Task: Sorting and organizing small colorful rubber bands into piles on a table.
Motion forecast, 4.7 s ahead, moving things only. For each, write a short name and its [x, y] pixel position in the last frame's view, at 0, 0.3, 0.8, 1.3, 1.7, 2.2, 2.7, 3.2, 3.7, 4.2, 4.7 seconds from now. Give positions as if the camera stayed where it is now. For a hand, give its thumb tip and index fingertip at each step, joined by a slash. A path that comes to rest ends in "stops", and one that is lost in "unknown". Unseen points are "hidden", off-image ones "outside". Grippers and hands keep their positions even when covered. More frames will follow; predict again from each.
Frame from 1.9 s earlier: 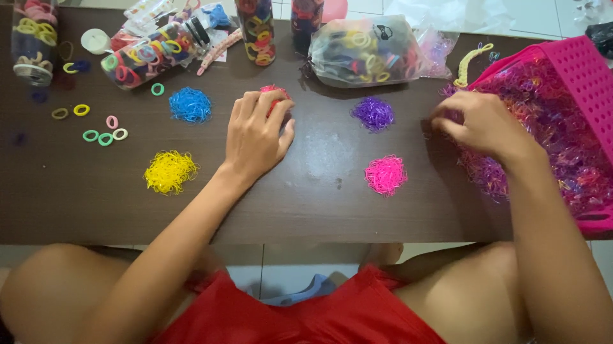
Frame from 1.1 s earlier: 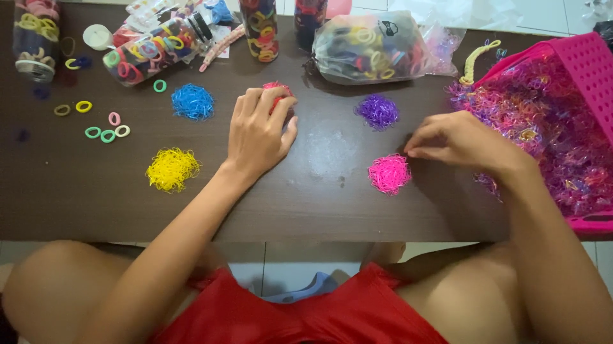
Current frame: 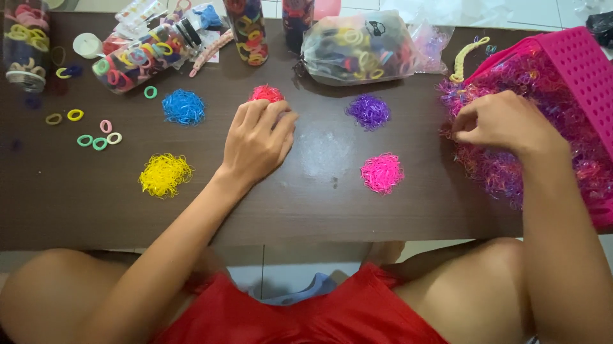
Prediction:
small yellow rubber band: hidden hidden [384, 140] [318, 170] [163, 153] hidden hidden hidden hidden hidden hidden
left hand: [289, 122]/[294, 113] [288, 124]/[292, 111] [330, 153]/[331, 131] [316, 165]/[311, 165] [150, 152]/[149, 151] [172, 149]/[160, 144] [207, 154]/[186, 150] [234, 175]/[222, 164] [235, 176]/[222, 165] [234, 176]/[222, 166] [307, 183]/[304, 155]
right hand: [465, 139]/[461, 130] [460, 140]/[457, 132] [395, 145]/[391, 138] [348, 169]/[350, 165] [382, 140]/[384, 133] [419, 109]/[414, 100] [470, 109]/[465, 103] [490, 100]/[482, 95] [482, 120]/[474, 114] [479, 111]/[478, 103] [354, 164]/[346, 154]

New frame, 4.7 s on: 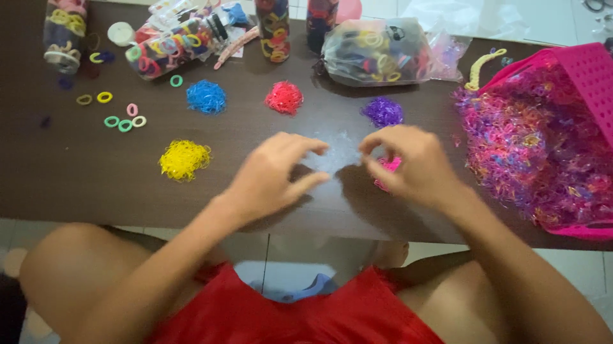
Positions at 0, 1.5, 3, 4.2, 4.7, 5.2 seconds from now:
small red rubber band: hidden hidden hidden [435, 128] [354, 159] [316, 126]
left hand: [326, 174]/[325, 147] [290, 169]/[282, 155] [289, 173]/[279, 163] [290, 173]/[281, 164] [345, 162]/[344, 150] [313, 123]/[312, 123]
right hand: [372, 160]/[365, 150] [478, 124]/[469, 115] [467, 128]/[474, 118] [442, 123]/[446, 115] [366, 156]/[359, 152] [385, 151]/[384, 144]

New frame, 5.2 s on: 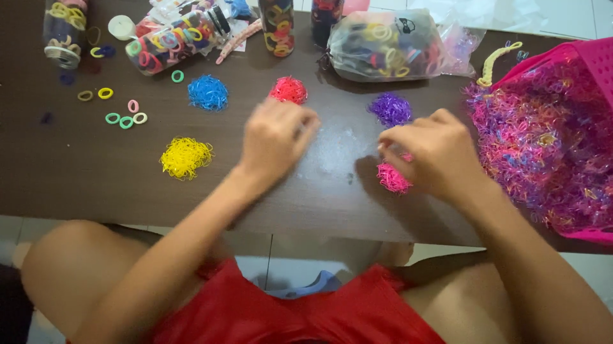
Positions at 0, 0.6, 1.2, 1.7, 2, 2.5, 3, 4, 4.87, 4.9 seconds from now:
small purple rubber band: hidden hidden hidden [429, 115] [402, 102] hidden hidden hidden hidden hidden
left hand: [314, 119]/[313, 118] [279, 88]/[282, 79] [333, 147]/[334, 133] stops
right hand: [387, 147]/[387, 141] [482, 116]/[481, 104] [462, 124]/[470, 112] [435, 116]/[450, 110] [408, 109]/[411, 98] [469, 146]/[471, 115] [467, 144]/[466, 129] [480, 132]/[477, 115] [436, 143]/[423, 138] [436, 144]/[422, 139]

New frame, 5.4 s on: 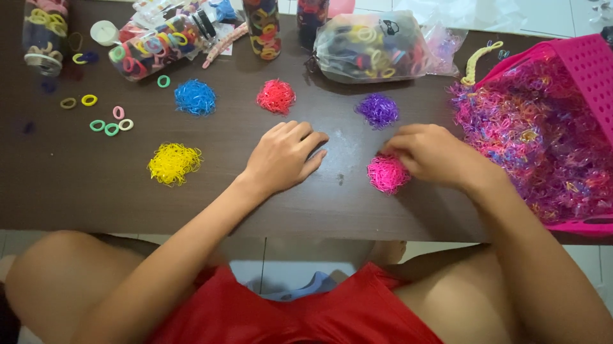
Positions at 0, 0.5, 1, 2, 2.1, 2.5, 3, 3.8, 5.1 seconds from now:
left hand: [324, 149]/[322, 138] [323, 149]/[324, 126] [318, 145]/[321, 120] [323, 152]/[317, 142] [327, 149]/[324, 128] [325, 152]/[325, 124] [323, 151]/[323, 124] [325, 152]/[321, 133] [332, 173]/[324, 171]
right hand: [400, 155]/[391, 155] [389, 160]/[377, 159] [437, 123]/[421, 105] [474, 124]/[468, 114] [477, 125]/[468, 115] [488, 124]/[480, 108] [477, 153]/[471, 141] [481, 149]/[479, 139] [350, 181]/[351, 168]

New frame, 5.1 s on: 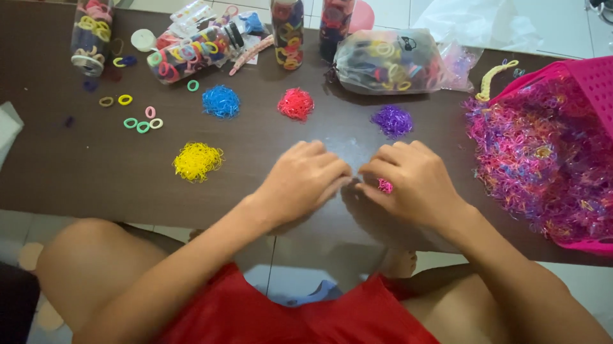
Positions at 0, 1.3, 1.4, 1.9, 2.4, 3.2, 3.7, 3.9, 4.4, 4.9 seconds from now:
small blue rubber band: hidden hidden hidden hidden [407, 141] [228, 93] hidden hidden hidden hidden
left hand: [349, 176]/[342, 174] [256, 189]/[254, 175] [256, 188]/[255, 175] [255, 189]/[254, 176] [318, 177]/[321, 150] [226, 94]/[227, 90] [224, 96]/[220, 93] [235, 98]/[235, 90] [308, 158]/[301, 146] [312, 157]/[306, 147]
right hand: [365, 185]/[367, 173] [476, 125]/[473, 117] [475, 125]/[471, 115] [477, 127]/[479, 118] [416, 146]/[413, 138] [381, 169]/[379, 151] [474, 116]/[471, 109] [491, 125]/[488, 119] [470, 152]/[468, 142] [478, 129]/[476, 116]

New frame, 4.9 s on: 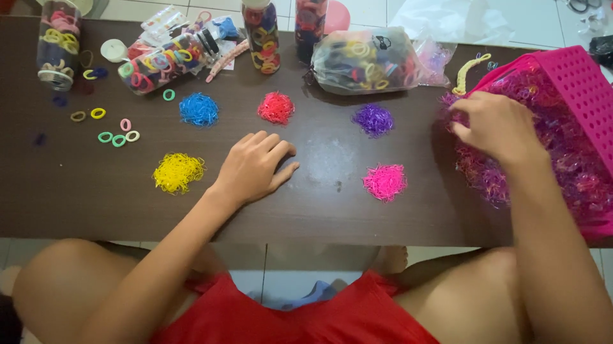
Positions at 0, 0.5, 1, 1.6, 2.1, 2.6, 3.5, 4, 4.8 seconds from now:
small red rubber band: hidden hidden [432, 126] [348, 169] [287, 109] hidden hidden hidden hidden
left hand: [295, 161]/[288, 151] [295, 163]/[287, 153] [296, 165]/[288, 155] [349, 172]/[349, 164] [285, 118]/[286, 97] [283, 121]/[279, 100] stops
right hand: [459, 123]/[456, 110] [454, 128]/[456, 118] [440, 126]/[438, 119] [358, 170]/[351, 159] [430, 133]/[429, 121] [432, 138]/[440, 130] [466, 138]/[466, 127] [470, 136]/[466, 127] [434, 137]/[446, 126]

